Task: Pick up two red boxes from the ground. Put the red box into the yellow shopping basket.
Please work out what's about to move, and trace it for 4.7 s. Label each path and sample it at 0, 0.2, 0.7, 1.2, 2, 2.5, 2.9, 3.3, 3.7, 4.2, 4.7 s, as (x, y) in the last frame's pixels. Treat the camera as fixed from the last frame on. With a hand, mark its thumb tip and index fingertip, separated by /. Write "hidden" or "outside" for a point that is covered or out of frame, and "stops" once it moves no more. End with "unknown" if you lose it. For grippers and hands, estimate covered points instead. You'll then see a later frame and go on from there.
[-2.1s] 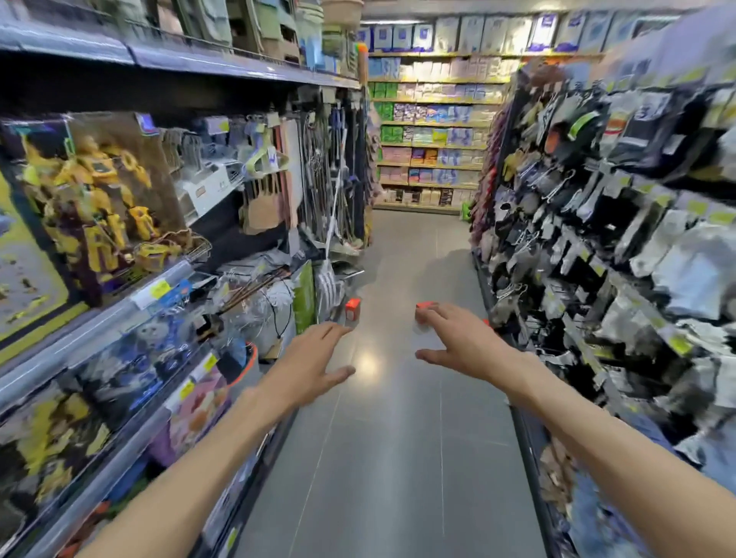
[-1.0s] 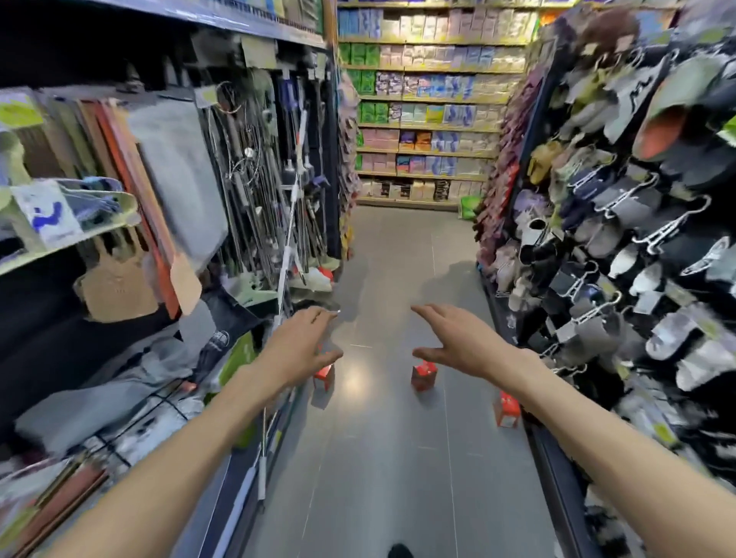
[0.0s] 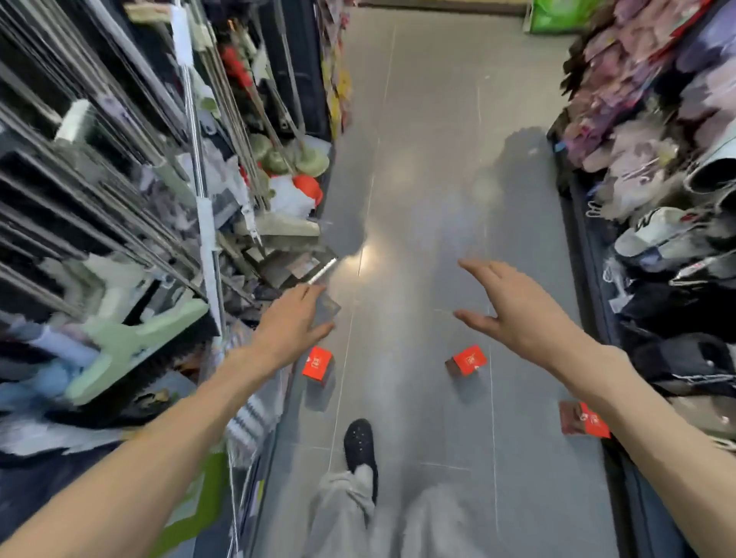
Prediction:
red box: (317, 365) (317, 365) (319, 359) (351, 358) (367, 347) (345, 275) (216, 369) outside hidden hidden hidden
red box: (466, 362) (466, 362) (466, 362) (466, 362) (459, 343) (459, 218) (339, 183) outside hidden hidden hidden
left hand: (332, 324)/(321, 288) (337, 316)/(326, 290) (335, 373)/(312, 351) (361, 367)/(348, 345) (369, 359)/(367, 333) (357, 285)/(339, 254) (253, 388)/(172, 341) outside unknown
right hand: (458, 313)/(464, 263) (453, 304)/(457, 270) (391, 336)/(390, 313) (435, 341)/(438, 318) (470, 353)/(471, 334) (479, 227)/(479, 200) (353, 214)/(332, 148) unknown

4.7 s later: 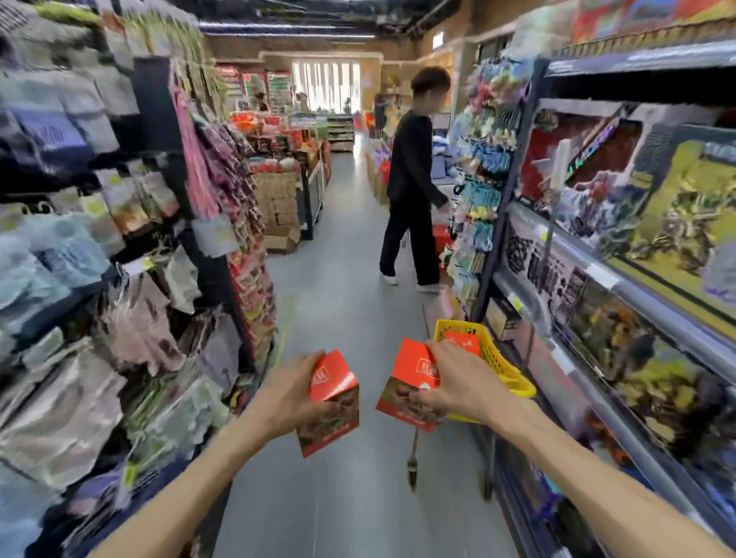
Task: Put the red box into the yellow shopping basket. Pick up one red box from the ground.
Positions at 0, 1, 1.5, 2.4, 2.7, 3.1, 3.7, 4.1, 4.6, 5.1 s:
red box: (329, 403) (402, 236) (462, 252) (476, 325) (478, 322) (476, 323) (477, 297) hidden hidden hidden
red box: (413, 384) (438, 240) (481, 261) (476, 332) (481, 329) (479, 336) (479, 304) hidden hidden hidden
left hand: (340, 406)/(326, 354) (403, 237)/(410, 224) (456, 260)/(473, 252) (460, 326)/(484, 329) (465, 326)/(488, 326) (464, 328)/(487, 326) (474, 303)/(498, 304) (465, 285)/(491, 291) (426, 363)/(455, 386) outside
right hand: (410, 394)/(421, 349) (430, 240)/(451, 231) (472, 265)/(501, 264) (460, 333)/(484, 344) (469, 332)/(494, 339) (468, 341)/(493, 341) (477, 317)/(502, 325) (466, 297)/(493, 310) (370, 364)/(372, 386) outside

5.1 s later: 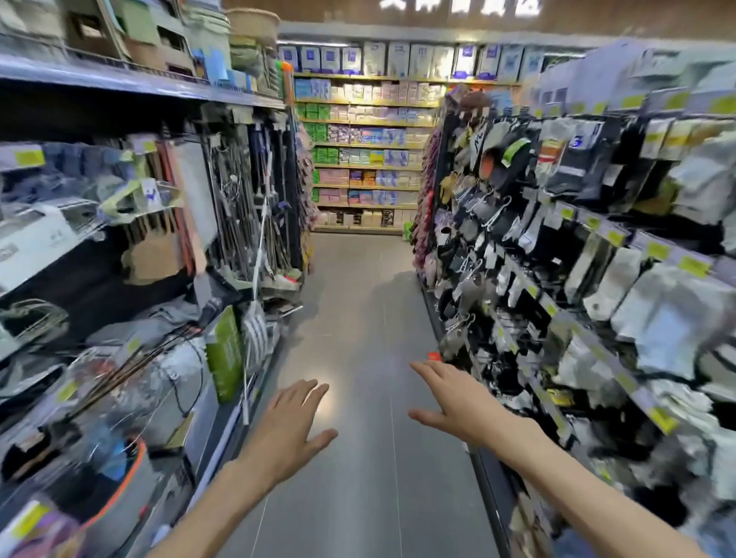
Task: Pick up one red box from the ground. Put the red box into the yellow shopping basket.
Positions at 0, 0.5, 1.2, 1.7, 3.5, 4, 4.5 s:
red box: (434, 358) (434, 358) (434, 358) (434, 358) (365, 252) (335, 244) (288, 232)
left hand: (335, 430)/(326, 385) (357, 287)/(353, 271) (380, 234)/(377, 228) (393, 248)/(393, 245) (332, 254)/(327, 253) unknown
right hand: (408, 410)/(412, 359) (395, 285)/(404, 267) (406, 233)/(412, 225) (417, 251)/(425, 249) (364, 252)/(368, 250) unknown

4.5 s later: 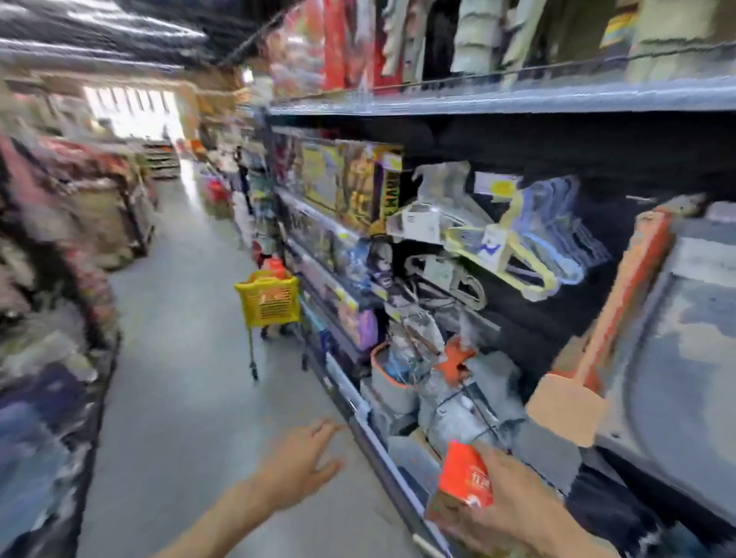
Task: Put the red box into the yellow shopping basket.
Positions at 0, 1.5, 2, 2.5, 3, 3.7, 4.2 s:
red box: (462, 492) (207, 235) (192, 204) (206, 192) (232, 198) (259, 236) (275, 265)
left hand: (344, 460)/(343, 425) (178, 241)/(171, 229) (173, 210)/(170, 202) (190, 195)/(191, 189) (221, 200)/(231, 199) (251, 229)/(263, 228) (267, 258)/(278, 255)
right hand: (457, 518)/(459, 457) (197, 229)/(203, 220) (184, 198)/(191, 195) (200, 188)/(208, 185) (225, 194)/(240, 194) (255, 233)/(271, 235) (265, 267)/(279, 266)

